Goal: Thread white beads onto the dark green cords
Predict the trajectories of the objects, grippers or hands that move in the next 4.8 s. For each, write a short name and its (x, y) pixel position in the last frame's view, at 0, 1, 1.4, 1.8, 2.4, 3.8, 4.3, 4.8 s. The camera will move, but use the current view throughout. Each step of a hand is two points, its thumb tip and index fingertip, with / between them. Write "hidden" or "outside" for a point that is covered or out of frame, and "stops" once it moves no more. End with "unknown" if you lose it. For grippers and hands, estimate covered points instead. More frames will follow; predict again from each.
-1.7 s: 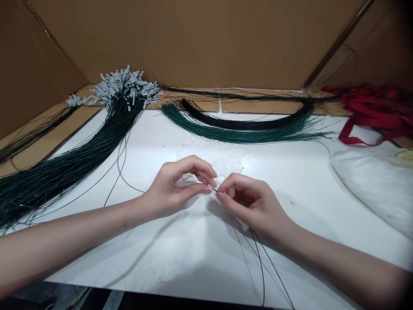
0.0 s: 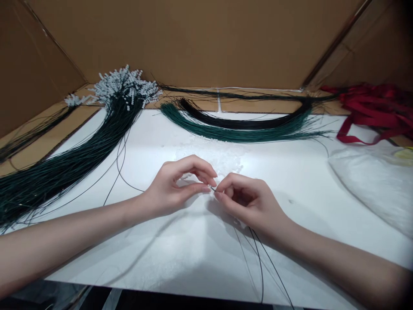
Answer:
dark green cord with two strands: (252, 231) (247, 226) (247, 227) (241, 229) (240, 232) stops
left hand: (212, 191)/(214, 178) (213, 193)/(217, 178) (210, 186)/(215, 173) (210, 185)/(215, 172) (206, 179)/(217, 168) (188, 180)/(205, 172) (205, 177)/(210, 175) (206, 183)/(214, 181)
right hand: (217, 195)/(220, 203) (216, 188)/(225, 187) (215, 189)/(216, 189) (217, 186)/(230, 206) (213, 193)/(220, 204) stops

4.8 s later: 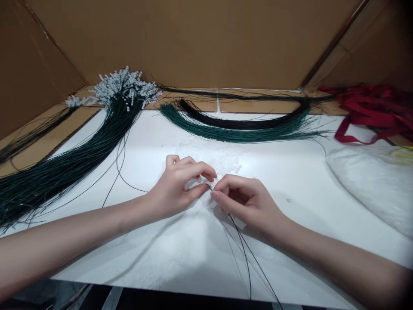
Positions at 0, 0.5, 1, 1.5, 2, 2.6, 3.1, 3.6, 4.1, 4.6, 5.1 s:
dark green cord with two strands: (238, 231) (242, 227) (245, 225) (246, 225) (245, 225) (245, 226) (246, 229) stops
left hand: (205, 182)/(213, 180) (204, 182)/(219, 177) (204, 183)/(217, 185) (229, 242)/(231, 236) (220, 221)/(221, 234) (215, 192)/(211, 176) (215, 188)/(209, 170) stops
right hand: (212, 192)/(218, 203) (217, 184)/(224, 195) (223, 179)/(227, 191) (222, 180)/(227, 190) (220, 181)/(226, 191) (219, 184)/(223, 195) (220, 192)/(227, 204) stops

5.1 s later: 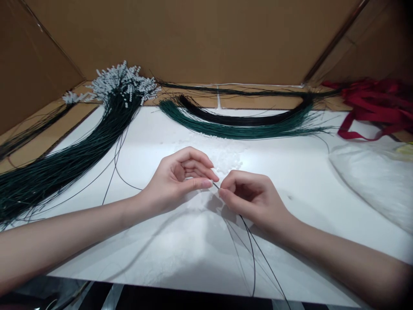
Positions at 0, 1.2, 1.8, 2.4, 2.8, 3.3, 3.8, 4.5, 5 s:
dark green cord with two strands: (247, 228) (247, 228) (247, 229) (246, 228) (245, 228) (244, 224) (244, 224) (245, 225) (234, 233)
right hand: (219, 191)/(227, 203) (219, 192)/(226, 202) (218, 193)/(226, 203) (218, 191)/(226, 202) (216, 190)/(223, 202) (215, 186)/(221, 186) (215, 186)/(217, 184) (216, 183)/(221, 190) (213, 188)/(218, 200)

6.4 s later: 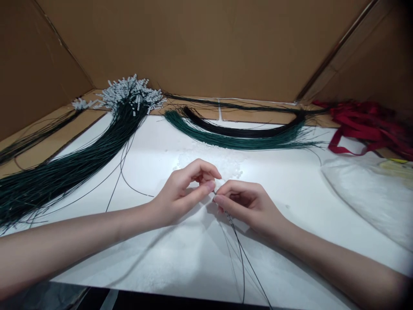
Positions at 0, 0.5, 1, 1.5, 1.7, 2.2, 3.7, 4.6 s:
small white bead: hidden hidden (209, 176) (210, 177) (213, 178) (217, 185) (215, 186) (214, 189)
left hand: (214, 185)/(219, 179) (203, 173)/(210, 174) (206, 175)/(207, 178) (206, 174)/(207, 178) (210, 176)/(212, 179) (212, 186)/(218, 186) (212, 186)/(215, 187) (214, 186)/(217, 190)

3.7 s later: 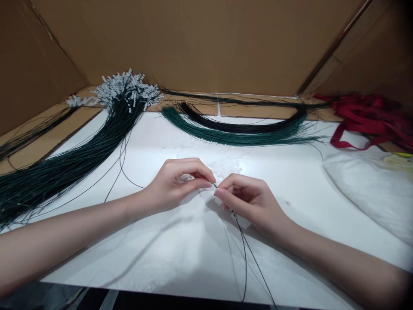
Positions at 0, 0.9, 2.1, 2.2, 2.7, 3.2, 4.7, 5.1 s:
right hand: (215, 191)/(220, 203) (215, 194)/(218, 203) (215, 196)/(218, 205) (215, 196)/(218, 205) (216, 195)/(218, 204) (215, 195)/(216, 203) (213, 195)/(214, 190) (213, 195)/(216, 191)

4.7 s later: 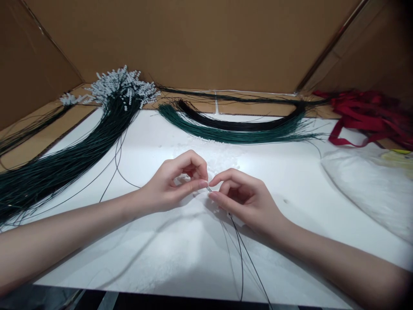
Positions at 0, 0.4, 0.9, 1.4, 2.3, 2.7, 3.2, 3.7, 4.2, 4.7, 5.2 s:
small white bead: (208, 187) (209, 188) (209, 189) (216, 200) hidden hidden hidden hidden hidden hidden hidden
left hand: (208, 186)/(204, 179) (207, 185)/(202, 180) (207, 184)/(202, 180) (207, 184)/(201, 180) (203, 172)/(209, 171) (204, 173)/(208, 171) (206, 175)/(207, 177) (205, 174)/(205, 178) (206, 171)/(206, 172) (207, 176)/(207, 177) (206, 177)/(212, 178)
right hand: (209, 194)/(211, 189) (209, 194)/(212, 190) (209, 192)/(211, 189) (214, 188)/(224, 208) (208, 196)/(212, 206) stops

